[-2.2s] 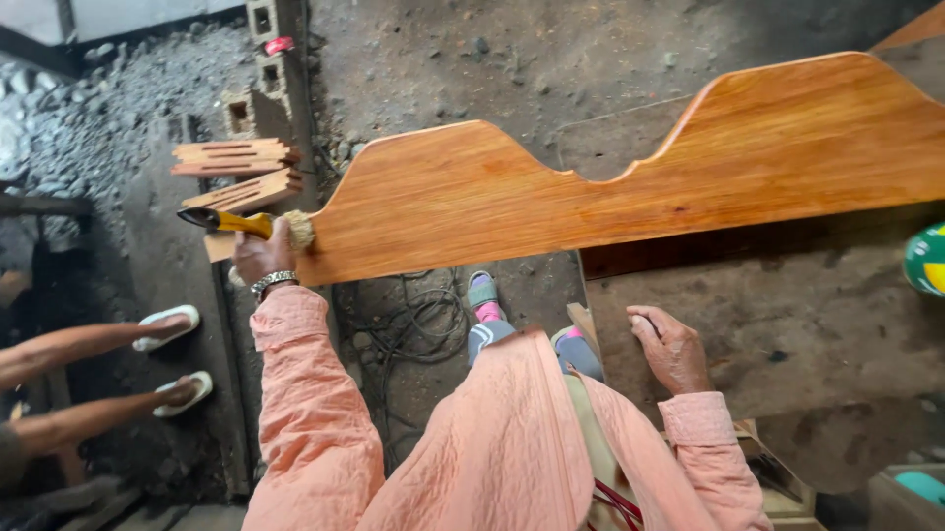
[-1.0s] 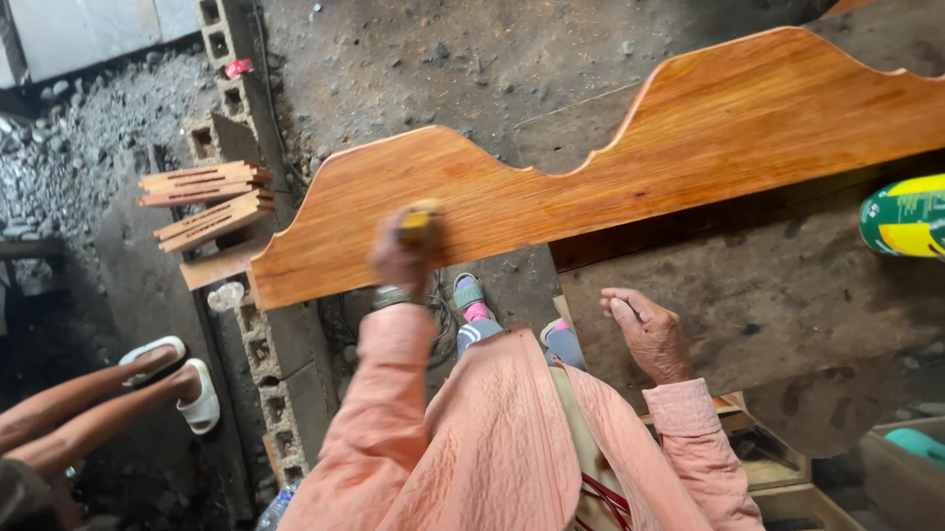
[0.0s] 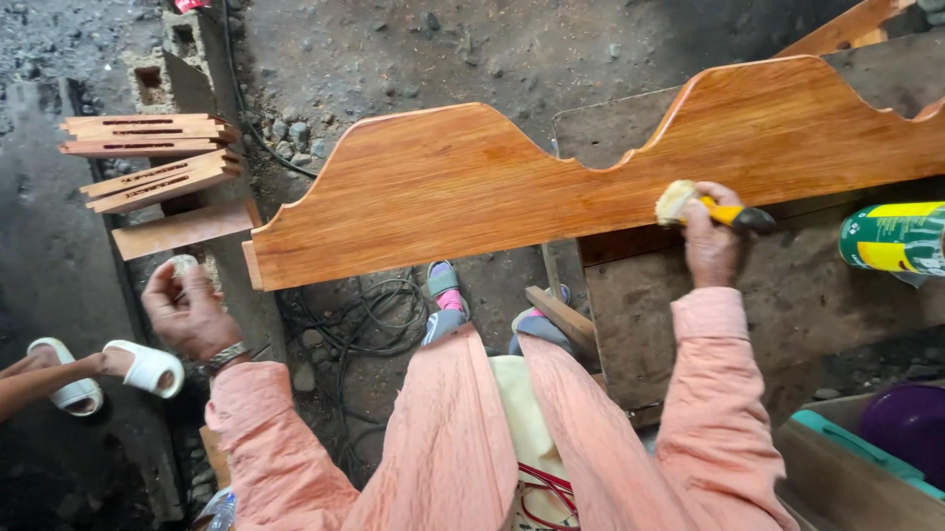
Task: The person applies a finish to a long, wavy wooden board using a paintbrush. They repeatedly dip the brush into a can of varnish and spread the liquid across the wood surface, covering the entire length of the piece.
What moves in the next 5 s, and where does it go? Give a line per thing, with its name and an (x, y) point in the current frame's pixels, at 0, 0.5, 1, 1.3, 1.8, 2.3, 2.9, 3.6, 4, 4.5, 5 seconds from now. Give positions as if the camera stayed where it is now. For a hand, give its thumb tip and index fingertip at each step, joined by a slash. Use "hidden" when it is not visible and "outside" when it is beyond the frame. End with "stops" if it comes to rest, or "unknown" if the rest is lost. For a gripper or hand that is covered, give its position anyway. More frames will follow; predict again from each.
yellow-handled paintbrush: (715, 211) (581, 248) (553, 249) (638, 220) (598, 193) (472, 198) (509, 234) (549, 239) (766, 209) (659, 202) (773, 154)
left hand: (191, 269)/(173, 266) (240, 246)/(235, 241) (251, 241)/(264, 234) (246, 240)/(262, 238) (246, 242)/(275, 245) (241, 239)/(258, 256) (234, 239)/(256, 247) (233, 238)/(255, 243) (215, 276)/(277, 255) (423, 258)/(433, 254) (637, 330)/(578, 290)
right hand: (696, 203)/(700, 188) (550, 241)/(552, 225) (529, 246)/(528, 233) (611, 214)/(616, 199) (583, 184)/(573, 172) (451, 194)/(444, 187) (495, 235)/(486, 213) (534, 236)/(528, 219) (765, 201)/(765, 187) (635, 207)/(648, 189) (772, 151)/(780, 146)

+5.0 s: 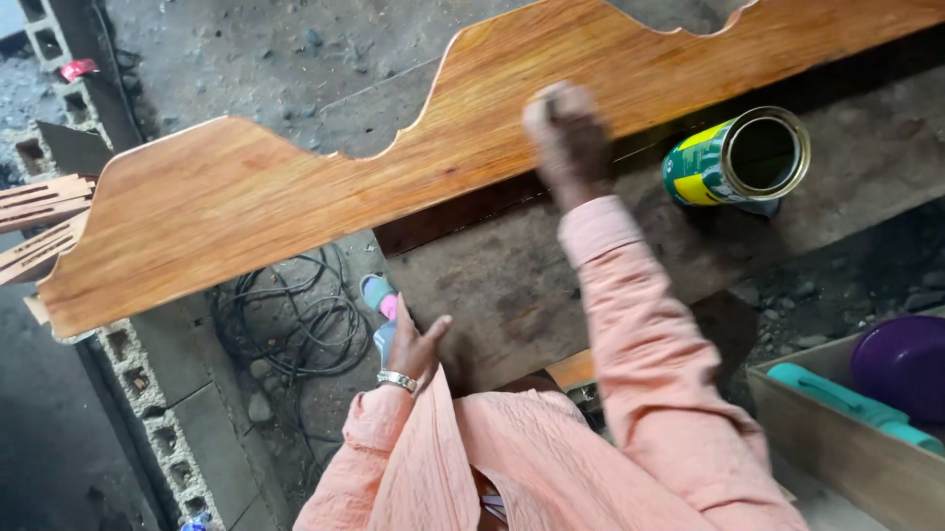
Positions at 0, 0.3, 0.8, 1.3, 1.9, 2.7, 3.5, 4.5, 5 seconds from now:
yellow-handled paintbrush: (551, 106) (466, 164) (487, 200) (586, 383) (653, 338) (831, 101) (607, 182) (578, 324) (535, 346)
green and yellow varnish can: (734, 159) (734, 159) (734, 159) (734, 159) (734, 159) (734, 159) (597, 262) (523, 320) (525, 317)
left hand: (453, 316)/(399, 284) (461, 316)/(399, 287) (459, 322)/(404, 292) (457, 317)/(409, 296) (456, 320)/(400, 292) (722, 256)/(678, 168) (651, 279)/(562, 253) (561, 336)/(485, 331) (553, 337)/(485, 326)
right hand: (550, 103)/(553, 96) (447, 170)/(458, 160) (466, 204)/(478, 191) (575, 376)/(576, 359) (661, 333)/(676, 313) (867, 100)/(844, 92) (619, 169)/(602, 165) (573, 333)/(570, 324) (541, 352)/(531, 344)

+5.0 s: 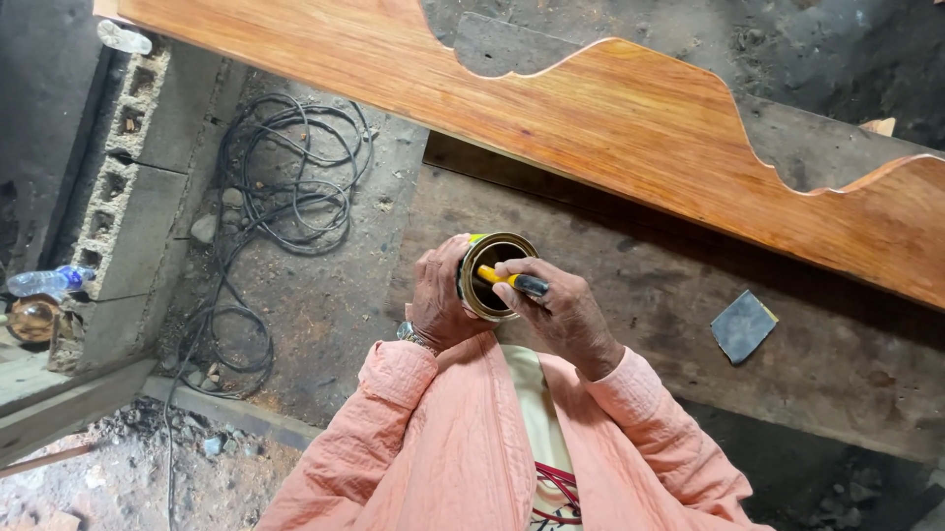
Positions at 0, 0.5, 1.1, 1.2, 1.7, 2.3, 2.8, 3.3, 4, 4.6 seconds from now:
yellow-handled paintbrush: (499, 277) (514, 274) (552, 271) (574, 265) (604, 248) (515, 274) (547, 265) (610, 251) (537, 263) (551, 260)
green and yellow varnish can: (498, 274) (509, 275) (495, 266) (493, 265) (501, 261) (508, 271) (504, 264) (504, 259) (517, 266) (525, 265)
left hand: (509, 301)/(467, 245) (516, 299)/(482, 246) (507, 296)/(464, 238) (506, 299)/(462, 238) (522, 290)/(474, 226) (520, 300)/(481, 239) (518, 296)/(474, 233) (518, 299)/(470, 231) (528, 296)/(499, 234) (537, 309)/(510, 235)
right hand: (500, 285)/(497, 273) (504, 277)/(504, 267) (570, 271)/(559, 268) (605, 254)/(596, 247) (646, 230)/(622, 233) (509, 275)/(510, 265) (561, 263)/(559, 260) (671, 235)/(650, 237) (529, 239)/(540, 240) (538, 234)/(549, 237)

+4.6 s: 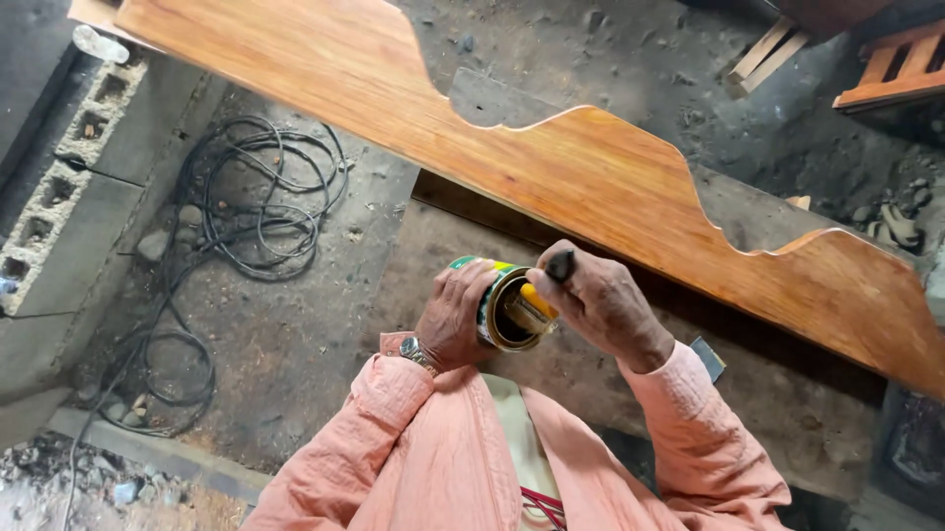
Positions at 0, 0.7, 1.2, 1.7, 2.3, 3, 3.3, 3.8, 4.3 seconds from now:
yellow-handled paintbrush: (540, 296) (557, 305) (569, 314) (674, 269) (542, 142) (790, 292) (641, 178) (615, 170) (789, 269)
green and yellow varnish can: (506, 301) (514, 309) (524, 315) (524, 305) (514, 305) stops
left hand: (518, 343)/(498, 270) (525, 343)/(511, 275) (533, 347)/(523, 281) (526, 339)/(503, 270) (487, 346)/(453, 267) (393, 267)/(383, 271) (393, 268)/(382, 273) (383, 294)/(365, 293) (379, 290)/(370, 292)
right hand: (531, 271)/(540, 275) (548, 265)/(561, 276) (550, 280)/(567, 289) (709, 237)/(706, 243) (558, 125)/(563, 131) (824, 285)/(823, 282) (667, 168)/(672, 160) (632, 147)/(637, 143) (819, 250)/(814, 254)

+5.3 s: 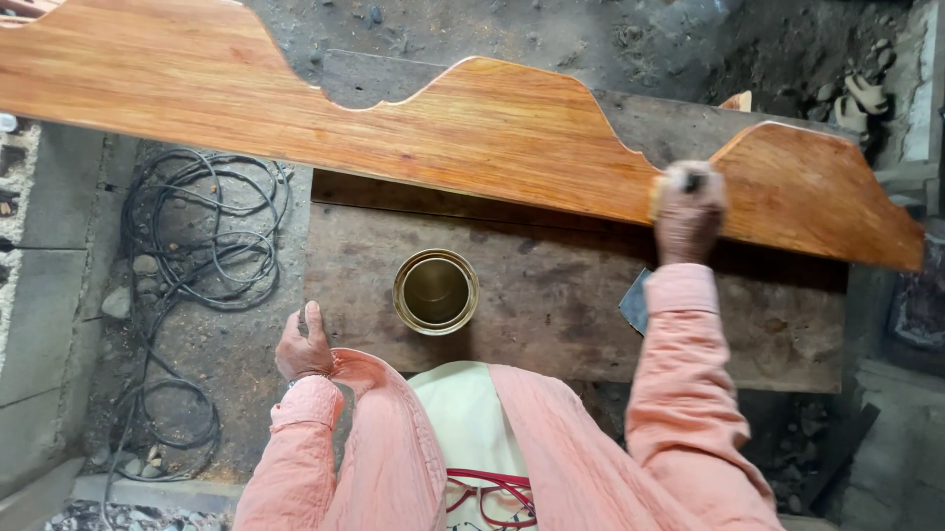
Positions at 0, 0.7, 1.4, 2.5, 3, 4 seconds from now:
yellow-handled paintbrush: (675, 189) (707, 168) (690, 181) (680, 191) (570, 140) (526, 121)
left hand: (312, 303)/(308, 310) (316, 283)/(305, 291) (319, 283)/(309, 291) stops
right hand: (679, 169)/(682, 174) (716, 146)/(724, 155) (702, 158)/(710, 156) (667, 182)/(674, 179) (582, 110)/(588, 108) (516, 107)/(520, 109)

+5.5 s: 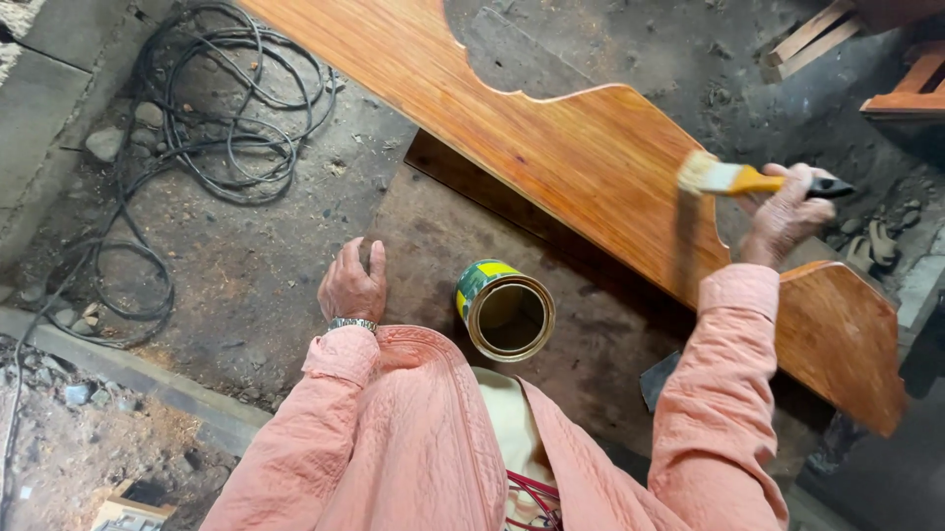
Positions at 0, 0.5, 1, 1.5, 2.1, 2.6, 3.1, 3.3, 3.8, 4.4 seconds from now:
yellow-handled paintbrush: (753, 180) (621, 76) (736, 233) (573, 123) (702, 151) (457, 67) (551, 75) (518, 47) (577, 93) (737, 286)
right hand: (801, 170)/(800, 169) (629, 51)/(634, 61) (777, 217)/(783, 221) (567, 108)/(574, 106) (691, 138)/(699, 142) (469, 10)/(481, 16) (569, 22)/(574, 24) (550, 11)/(548, 23) (612, 60)/(612, 66) (763, 275)/(760, 277)

